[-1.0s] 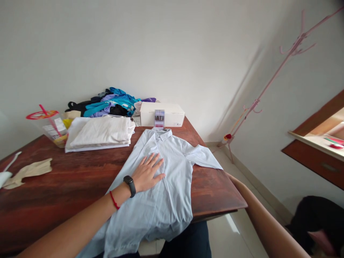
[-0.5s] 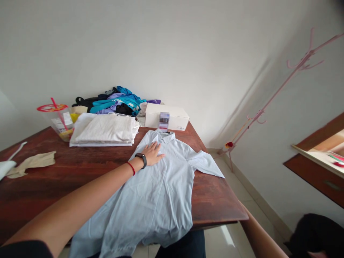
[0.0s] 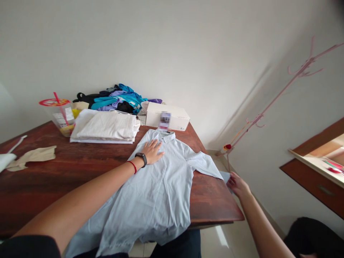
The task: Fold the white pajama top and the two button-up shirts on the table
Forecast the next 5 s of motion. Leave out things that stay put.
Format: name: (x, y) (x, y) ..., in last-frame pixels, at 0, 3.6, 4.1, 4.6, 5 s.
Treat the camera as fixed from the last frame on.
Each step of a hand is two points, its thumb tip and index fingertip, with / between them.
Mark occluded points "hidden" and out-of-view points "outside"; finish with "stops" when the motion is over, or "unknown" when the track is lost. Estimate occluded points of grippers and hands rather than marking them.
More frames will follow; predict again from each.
light blue button-up shirt: (155, 183) (148, 181) (147, 181) (149, 175) (150, 176)
left hand: (164, 153)/(162, 143) (150, 138)/(136, 129) (128, 129)/(142, 134) (145, 123)/(151, 123) (146, 137)/(148, 141)
right hand: (228, 167)/(228, 169) (141, 124)/(142, 121) (167, 140)/(163, 135) (177, 140)/(176, 140) (180, 140)/(182, 141)

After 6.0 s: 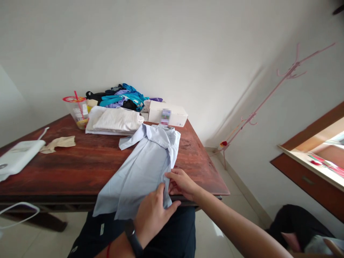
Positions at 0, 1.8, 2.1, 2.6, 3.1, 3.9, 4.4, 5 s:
light blue button-up shirt: (146, 166) (145, 159) (149, 154) (150, 146) (152, 146) (153, 153) (153, 154) (152, 157)
left hand: (176, 201)/(168, 191) (168, 173)/(176, 171) (165, 176)/(172, 167) (160, 147)/(160, 144) (144, 121)/(146, 121) (111, 99)/(116, 100) (106, 99)/(112, 97) unknown
right hand: (164, 174)/(165, 179) (146, 137)/(145, 124) (142, 129)/(141, 128) (157, 118)/(156, 122) (151, 136)/(148, 133) (174, 131)/(174, 131) (177, 132)/(178, 136) (178, 132)/(178, 136)

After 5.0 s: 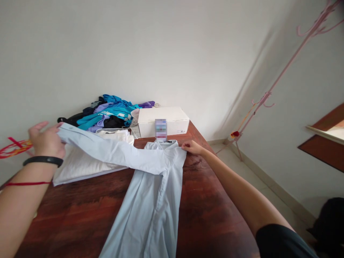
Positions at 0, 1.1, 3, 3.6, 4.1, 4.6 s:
light blue button-up shirt: (155, 192) (160, 193) (156, 222) (154, 211) (161, 195) (161, 194)
right hand: (181, 148)/(183, 151) (185, 145)/(184, 144) (162, 189)/(163, 168) (171, 169)/(170, 158) (180, 146)/(184, 150) (177, 147)/(181, 151)

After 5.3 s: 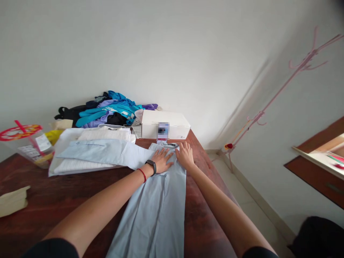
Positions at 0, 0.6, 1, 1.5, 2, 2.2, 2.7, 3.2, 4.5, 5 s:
light blue button-up shirt: (160, 192) (163, 203) (163, 200) (162, 200) (163, 198) (163, 198) (165, 203) stops
left hand: (173, 162)/(173, 153) (169, 173)/(168, 162) (160, 157)/(160, 149) (157, 149)/(156, 146) (157, 148)/(155, 146) (162, 153)/(164, 149) (169, 188)/(170, 174) stops
right hand: (177, 149)/(177, 144) (167, 163)/(168, 153) (161, 160)/(163, 151) unknown

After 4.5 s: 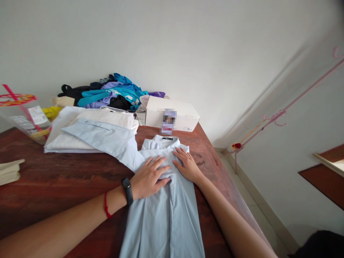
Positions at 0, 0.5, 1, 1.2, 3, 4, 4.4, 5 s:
light blue button-up shirt: (164, 193) (163, 194) (164, 196) (164, 197) (163, 201) (168, 212) (173, 219) (161, 196)
left hand: (169, 179)/(172, 168) (169, 180)/(172, 168) (168, 179)/(170, 163) (168, 179)/(167, 160) (111, 137)/(110, 137) (67, 110)/(66, 89) unknown
right hand: (174, 161)/(172, 152) (174, 161)/(173, 149) (172, 160)/(174, 148) (173, 159)/(175, 148) (179, 157)/(174, 152) (175, 158)/(172, 151) (178, 158)/(172, 152) (178, 154)/(176, 159)

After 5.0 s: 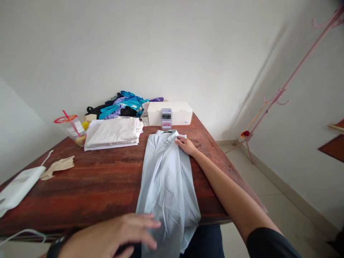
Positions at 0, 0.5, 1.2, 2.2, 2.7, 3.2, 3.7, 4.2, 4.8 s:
left hand: (136, 247)/(157, 239) (164, 156)/(166, 149) (161, 153)/(162, 149) (154, 154)/(159, 152) (175, 140)/(180, 135) (179, 137)/(179, 136) (165, 149)/(164, 148) (162, 152)/(159, 153) (170, 150)/(167, 150)
right hand: (176, 141)/(175, 145) (177, 140)/(179, 146) (178, 137)/(182, 144) (176, 141)/(177, 144) (179, 140)/(177, 141) (175, 151)/(177, 154) (176, 148)/(176, 150) (176, 148)/(177, 149) (174, 139)/(175, 139)

